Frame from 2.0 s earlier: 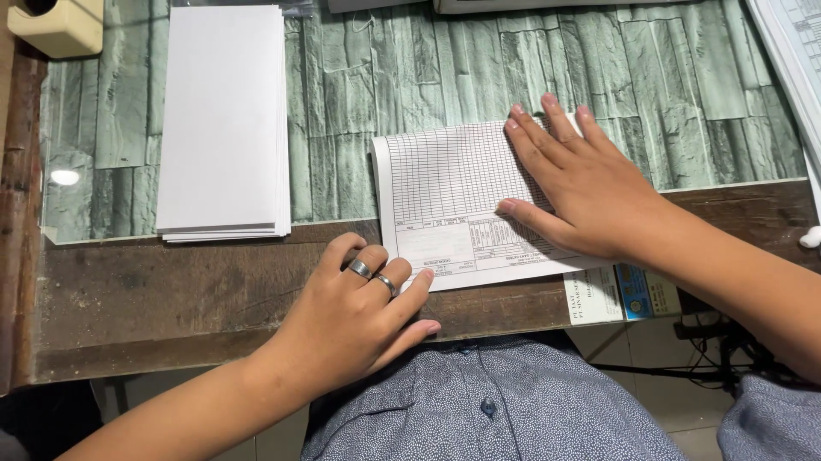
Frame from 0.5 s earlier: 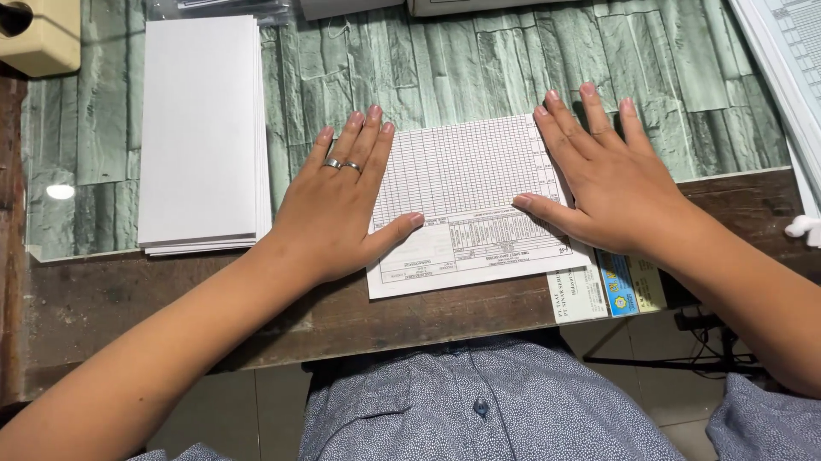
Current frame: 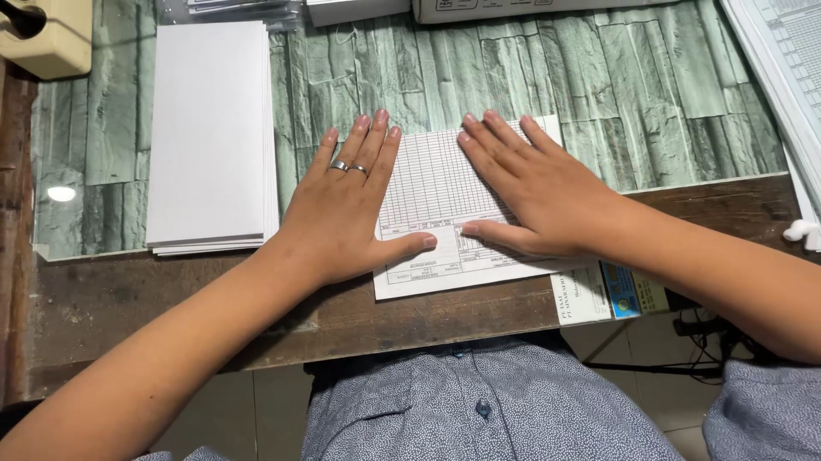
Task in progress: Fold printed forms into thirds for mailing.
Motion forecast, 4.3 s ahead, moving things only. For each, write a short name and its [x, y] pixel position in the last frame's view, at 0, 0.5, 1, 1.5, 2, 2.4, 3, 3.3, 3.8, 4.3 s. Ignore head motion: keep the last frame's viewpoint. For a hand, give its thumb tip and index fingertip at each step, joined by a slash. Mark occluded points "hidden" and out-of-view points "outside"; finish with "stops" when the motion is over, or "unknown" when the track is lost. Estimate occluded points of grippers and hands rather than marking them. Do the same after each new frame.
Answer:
printed paper form: [470, 207] [474, 206] [475, 204] [477, 206] [473, 203] [472, 212] [490, 198] [496, 197] [496, 200] [503, 200]
left hand: [438, 240]/[398, 127] [435, 239]/[402, 127] [432, 291]/[449, 231] [419, 178]/[413, 147] [508, 207]/[478, 123] [509, 214]/[472, 133] [504, 124]/[491, 123] [505, 126]/[492, 126] [508, 131]/[498, 135] [511, 131]/[503, 138]
right hand: [465, 229]/[460, 134] [531, 217]/[532, 120] [559, 270]/[527, 212] [551, 167]/[545, 148] [540, 156]/[546, 135] [547, 152]/[557, 128] [576, 100]/[575, 125] [576, 101]/[572, 122] [580, 98]/[588, 123] [589, 89]/[588, 121]

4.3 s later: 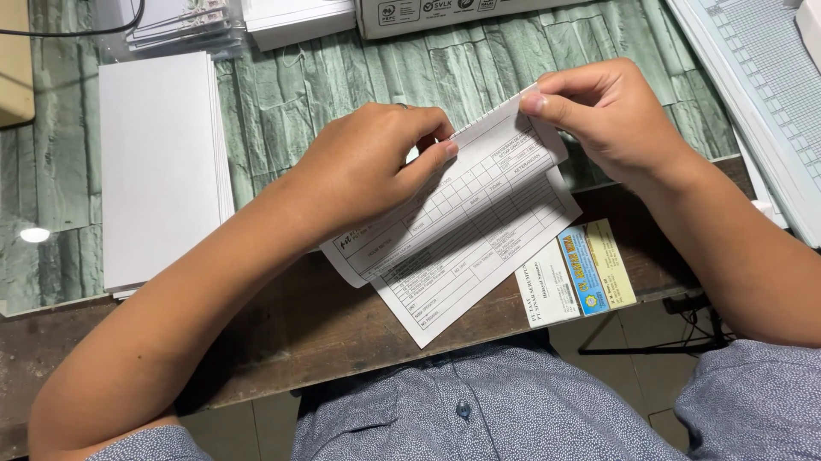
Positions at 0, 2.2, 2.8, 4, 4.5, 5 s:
printed paper form: [452, 215] [550, 83] [467, 159] [437, 159] [421, 160] [425, 156]
left hand: [449, 149]/[446, 154] [403, 88]/[398, 93] [328, 150]/[331, 155] [366, 148]/[353, 122] [364, 149]/[351, 123] [433, 234]/[423, 151]
right hand: [520, 101]/[525, 131] outside [560, 68]/[563, 79] [446, 76]/[456, 56] [455, 208]/[426, 136] [462, 207]/[432, 134]

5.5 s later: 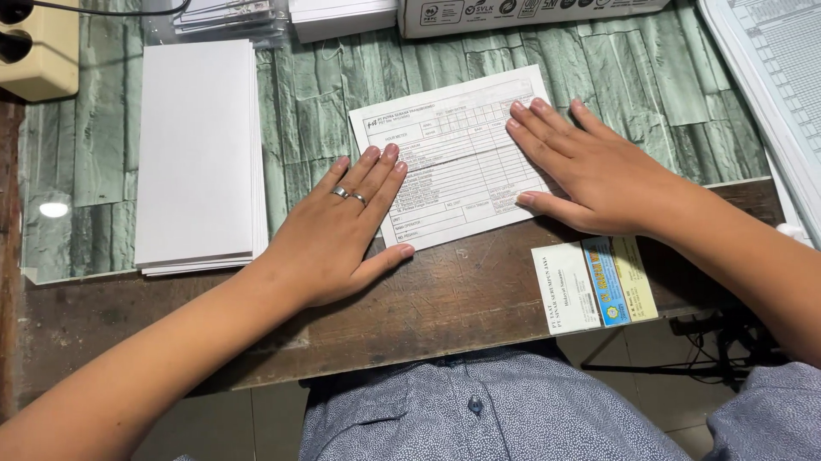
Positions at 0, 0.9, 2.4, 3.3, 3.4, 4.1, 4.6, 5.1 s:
printed paper form: [459, 159] [457, 159] [449, 135] [447, 145] [449, 147] [456, 165] [454, 153] [471, 190]
left hand: [413, 250]/[405, 164] [411, 254]/[406, 166] [346, 174]/[329, 193] [362, 167]/[367, 140] [367, 172]/[369, 146] [378, 190]/[387, 179] [371, 186]/[372, 191] [365, 193]/[388, 183]
right hand: [520, 203]/[507, 123] [526, 215]/[521, 133] [556, 142]/[554, 142] [544, 141]/[528, 124] [543, 143]/[530, 133] [546, 151]/[534, 143] [553, 141]/[541, 137] [573, 133]/[557, 151]

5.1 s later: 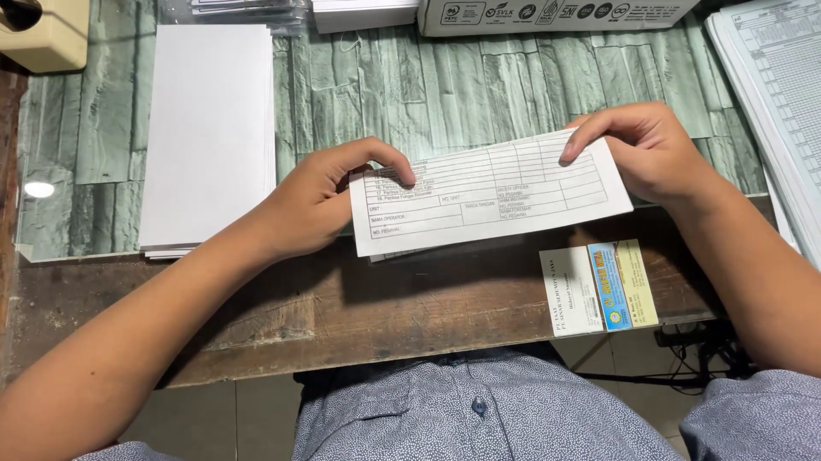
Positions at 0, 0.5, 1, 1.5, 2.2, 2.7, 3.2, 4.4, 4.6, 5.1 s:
printed paper form: [488, 192] [487, 195] [487, 173] [489, 170] [496, 171] [499, 173] [504, 178] [511, 207] [512, 207] [506, 218]
left hand: [385, 189]/[409, 179] [379, 249]/[429, 206] [401, 198]/[414, 154] [400, 200]/[406, 173] [406, 207]/[417, 180] [408, 203]/[414, 180] [405, 199]/[413, 192] [573, 141]/[556, 157] [579, 137]/[560, 158] [567, 142]/[567, 152]
right hand: [587, 142]/[571, 159] [570, 145]/[557, 111] [588, 114]/[568, 107] [598, 102]/[583, 100] [605, 93]/[591, 97] [608, 91]/[595, 93] [609, 91]/[598, 94] [588, 111]/[576, 113] stops

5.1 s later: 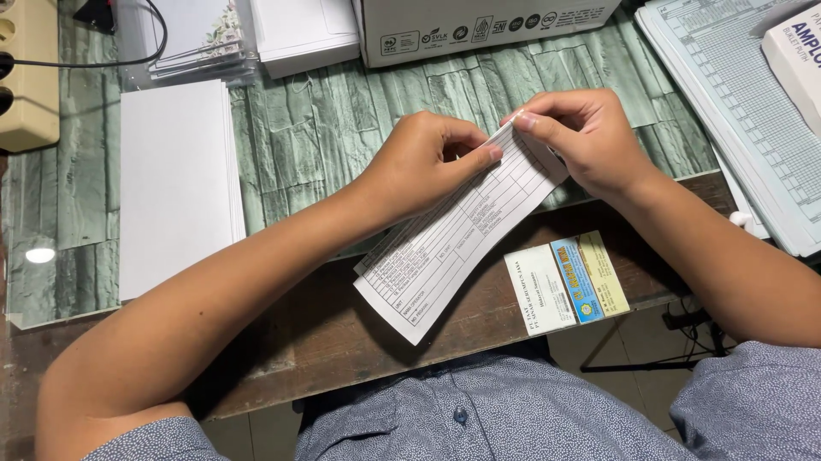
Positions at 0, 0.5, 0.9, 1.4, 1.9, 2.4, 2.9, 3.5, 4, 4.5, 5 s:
printed paper form: [457, 228] [457, 228] [452, 229] [453, 231] [454, 224] [471, 203] [461, 175] [448, 171] [462, 160] [448, 199] [450, 195]
left hand: [497, 151]/[500, 159] [489, 158]/[490, 165] [487, 171]/[484, 171] [486, 172]/[482, 171] [489, 178]/[477, 172] [472, 183]/[457, 188] [407, 197]/[401, 187] [363, 209]/[352, 193] [350, 206]/[362, 179] [347, 209]/[346, 226] [353, 218]/[354, 208]
right hand: [515, 118]/[509, 125] [511, 122]/[504, 129] [511, 125]/[507, 132] [510, 125]/[506, 133] [515, 124]/[511, 130] [537, 104]/[532, 112] [563, 89]/[552, 91] [567, 89]/[554, 88] [580, 72]/[567, 76] [523, 121]/[522, 121] [526, 112]/[528, 119]

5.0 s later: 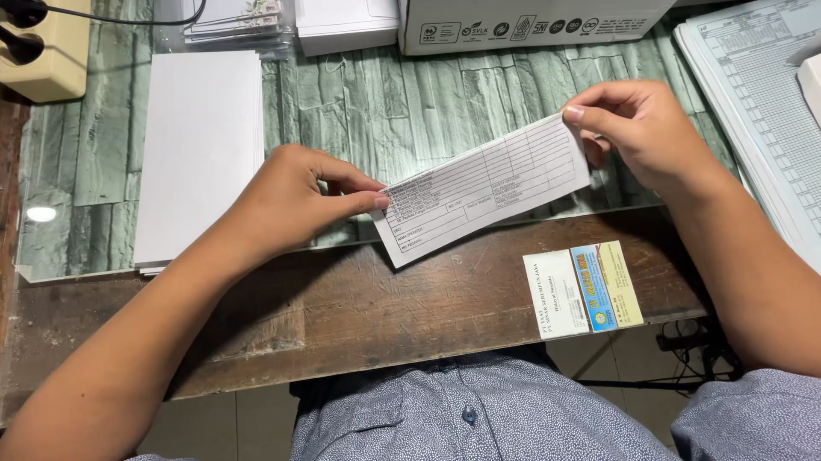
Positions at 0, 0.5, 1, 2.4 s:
printed paper form: [481, 190] [472, 210] [464, 213] [461, 213]
left hand: [384, 202]/[385, 193] [426, 237]/[436, 179] [432, 255]/[446, 196] [432, 273]/[438, 196]
right hand: [565, 114]/[565, 122] [532, 142]/[530, 132] [494, 220]/[466, 171] [491, 236]/[479, 148]

